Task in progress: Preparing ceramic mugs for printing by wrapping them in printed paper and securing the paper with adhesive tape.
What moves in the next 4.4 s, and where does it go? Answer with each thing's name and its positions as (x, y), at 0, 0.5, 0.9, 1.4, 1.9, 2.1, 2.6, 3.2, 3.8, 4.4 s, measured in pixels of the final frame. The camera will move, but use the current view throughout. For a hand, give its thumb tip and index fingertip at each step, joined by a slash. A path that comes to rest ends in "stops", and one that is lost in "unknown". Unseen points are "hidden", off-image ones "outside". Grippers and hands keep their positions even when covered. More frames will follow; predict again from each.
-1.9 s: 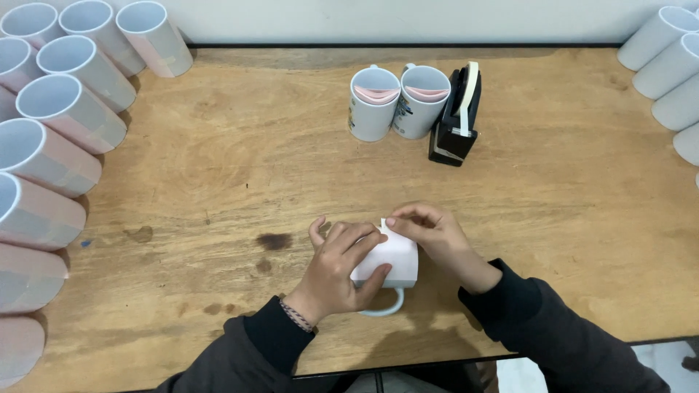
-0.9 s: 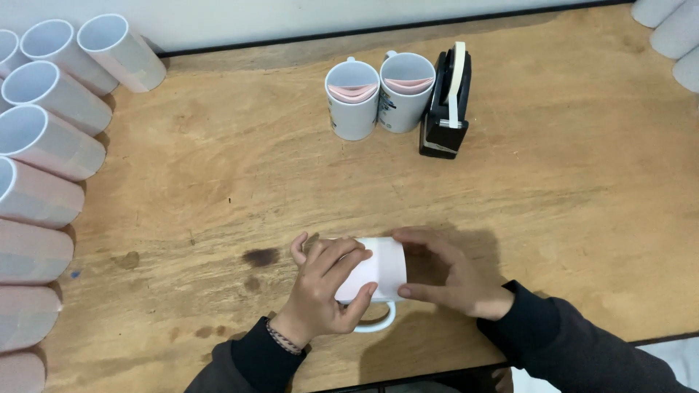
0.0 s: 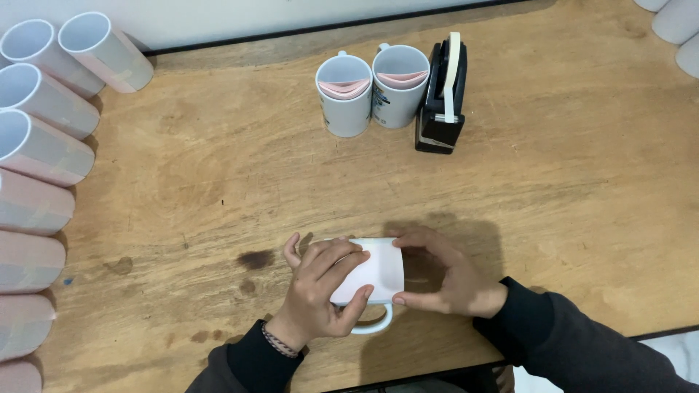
white mug wrapped in pink paper: (365, 274) (361, 277) (364, 282) (366, 281) (362, 281) (362, 281) (335, 252) (323, 275) (326, 272) (326, 265)
left hand: (372, 286)/(368, 262) (362, 290)/(326, 263) (358, 258)/(368, 252) (366, 259)/(376, 257) (344, 247)/(343, 235) (345, 296)/(338, 295) (316, 281)/(316, 245) (320, 323)/(309, 272) (318, 316)/(313, 271) (319, 307)/(314, 270)
right hand: (396, 301)/(394, 247) (396, 306)/(394, 252) (397, 312)/(395, 258) (397, 312)/(396, 259) (393, 316)/(397, 255) (397, 313)/(396, 259) (388, 306)/(392, 224) (376, 321)/(375, 248) (375, 320)/(372, 246) (453, 109)/(454, 107)

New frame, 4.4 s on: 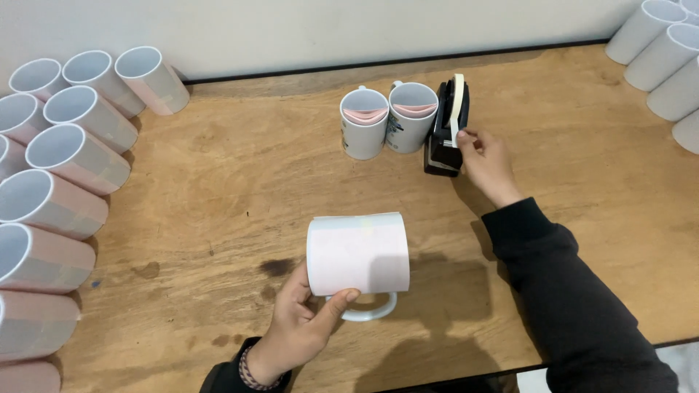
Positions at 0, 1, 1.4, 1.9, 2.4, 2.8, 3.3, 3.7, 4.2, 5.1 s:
white mug wrapped in pink paper: (358, 258) (347, 244) (342, 244) (342, 246) (339, 242) (340, 242) (337, 240) (348, 249) (369, 257) (397, 248)
piece of adhesive tape: (368, 225) (350, 212) (343, 210) (341, 213) hidden hidden hidden hidden hidden hidden
piece of adhesive tape: hidden (455, 149) (451, 153) (461, 155) (380, 279) (364, 274) (364, 263) (358, 275) hidden hidden
left hand: (352, 294)/(346, 262) (345, 280)/(332, 244) (341, 279)/(330, 243) (342, 278)/(329, 235) (344, 272)/(329, 238) (348, 273)/(338, 249) (344, 268)/(333, 244) (351, 278)/(340, 245) (366, 293)/(362, 254) (344, 271)/(330, 170)
right hand: (461, 133)/(461, 133) (455, 145)/(462, 150) (450, 150)/(450, 156) (460, 154)/(461, 157) (391, 286)/(424, 209) (373, 282)/(402, 244) (372, 272)/(402, 267) (364, 280)/(440, 228) (386, 267)/(449, 207) (437, 285)/(379, 184)

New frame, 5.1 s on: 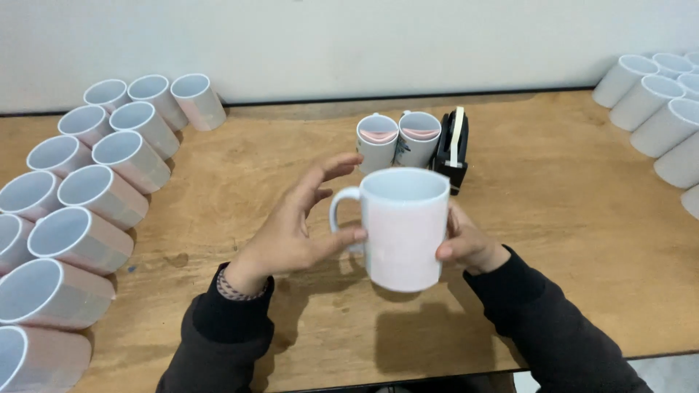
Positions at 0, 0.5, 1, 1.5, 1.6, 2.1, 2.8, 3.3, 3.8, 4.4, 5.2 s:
white mug wrapped in pink paper: (404, 229) (414, 143) (367, 157) (410, 184) (431, 162) (425, 151) (420, 156) (402, 209) (260, 179) (160, 147) (144, 115)
piece of adhesive tape: hidden hidden (366, 215) hidden hidden hidden hidden (389, 224) hidden hidden hidden
left hand: (363, 234)/(357, 158) (377, 170)/(352, 140) (320, 157)/(333, 155) (313, 144)/(323, 98) (318, 141)/(324, 82) (390, 211)/(381, 134) (391, 208)/(386, 136) (374, 249)/(401, 166) (338, 201)/(305, 150) (216, 168)/(172, 148) (206, 141)/(169, 126)
right hand: (435, 253)/(391, 182) (440, 178)/(412, 116) (403, 246)/(398, 121) (409, 238)/(440, 157) (422, 221)/(467, 139) (420, 197)/(458, 128) (411, 203)/(445, 132) (420, 229)/(455, 154) (399, 171)/(393, 110) (225, 179)/(220, 130) (197, 155)/(196, 109)

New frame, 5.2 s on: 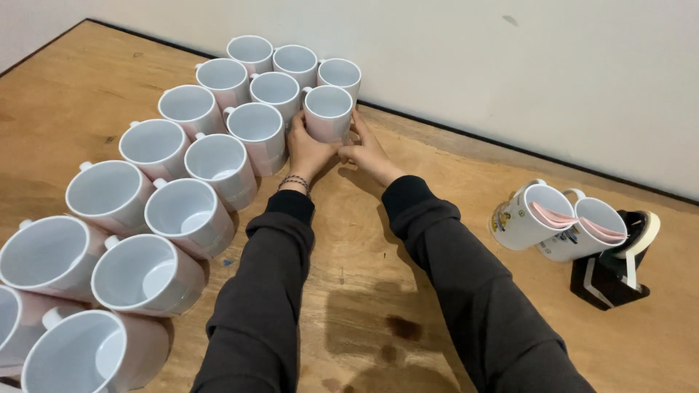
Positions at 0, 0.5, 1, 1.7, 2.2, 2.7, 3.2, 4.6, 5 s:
white mug wrapped in pink paper: (328, 114) (327, 115) (355, 125) stops
white ceramic mug: hidden hidden hidden (582, 168) (481, 182) (572, 227) (539, 340) outside outside
pink printed paper sheet: hidden hidden hidden hidden hidden hidden hidden (598, 217) outside
left hand: (345, 144)/(309, 112) (336, 146)/(305, 123) (324, 174)/(284, 149) (462, 230)/(451, 222) (500, 185)/(463, 187) (580, 251)/(540, 202) (532, 312)/(536, 324) (557, 392)/(569, 367) outside/(584, 380)
right hand: (338, 162)/(350, 106) (339, 162)/(351, 108) (333, 210)/(339, 167) (512, 214)/(533, 192) (462, 207)/(495, 182) (541, 240)/(630, 223) (553, 376)/(551, 277) (617, 218)/(614, 227) outside

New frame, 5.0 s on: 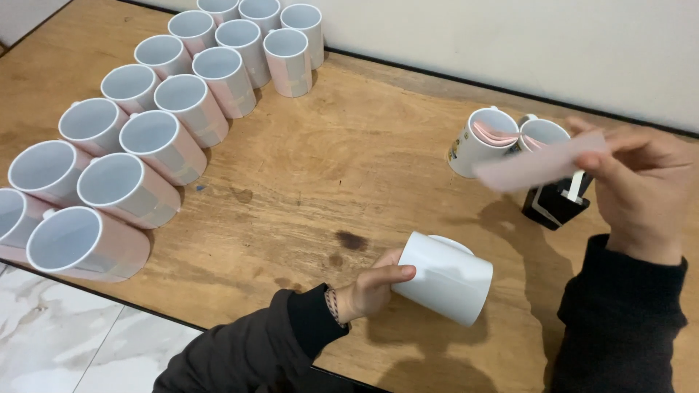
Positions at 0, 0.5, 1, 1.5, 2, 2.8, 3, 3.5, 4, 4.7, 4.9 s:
white ceramic mug: (442, 278) (444, 298) (449, 296) (447, 294) (452, 290) (450, 300) (448, 300) (452, 300) (448, 297) (454, 302) (452, 301)
pink printed paper sheet: (541, 163) (476, 310) (464, 298) (457, 295) (456, 297) (453, 319) (452, 312) (451, 311) (445, 311) (449, 321) (447, 321)
left hand: (410, 270)/(445, 258) (429, 304)/(443, 283) (442, 297)/(445, 292) (438, 294)/(451, 275) (439, 308)/(454, 282) (445, 315)/(457, 290) (439, 295)/(451, 291) (442, 310)/(454, 300) (443, 301)/(451, 290) (449, 312)/(458, 296) (445, 310)/(455, 298)
right hand: (583, 157)/(592, 153) (441, 294)/(433, 295) (426, 283)/(411, 246) (480, 312)/(477, 284) (476, 323)/(491, 283) (466, 340)/(491, 316) (471, 333)/(494, 313) (464, 334)/(494, 314) (472, 326)/(488, 303) (471, 343)/(492, 310) (469, 342)/(491, 308)

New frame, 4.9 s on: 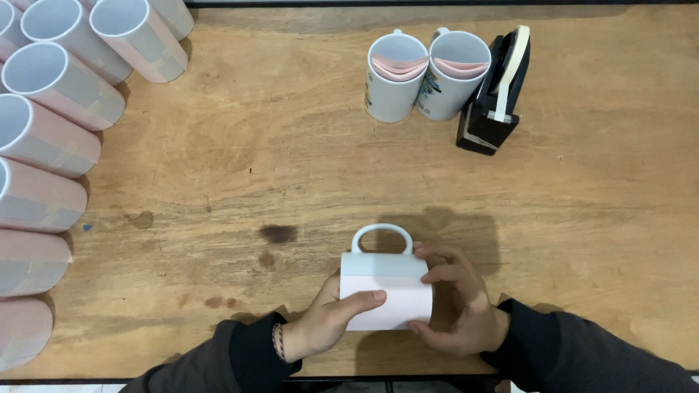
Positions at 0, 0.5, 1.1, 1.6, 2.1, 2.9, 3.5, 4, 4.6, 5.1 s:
piece of adhesive tape: hidden hidden hidden hidden hidden hidden hidden (512, 105) (497, 133) (474, 180)
right hand: (411, 321)/(424, 281) (410, 320)/(425, 279) (409, 322)/(424, 280) (410, 322)/(428, 278) (417, 320)/(426, 270) (451, 304)/(441, 230) (519, 106)/(504, 119) (519, 105)/(517, 101) (499, 126)/(499, 134) (480, 181)/(474, 180)

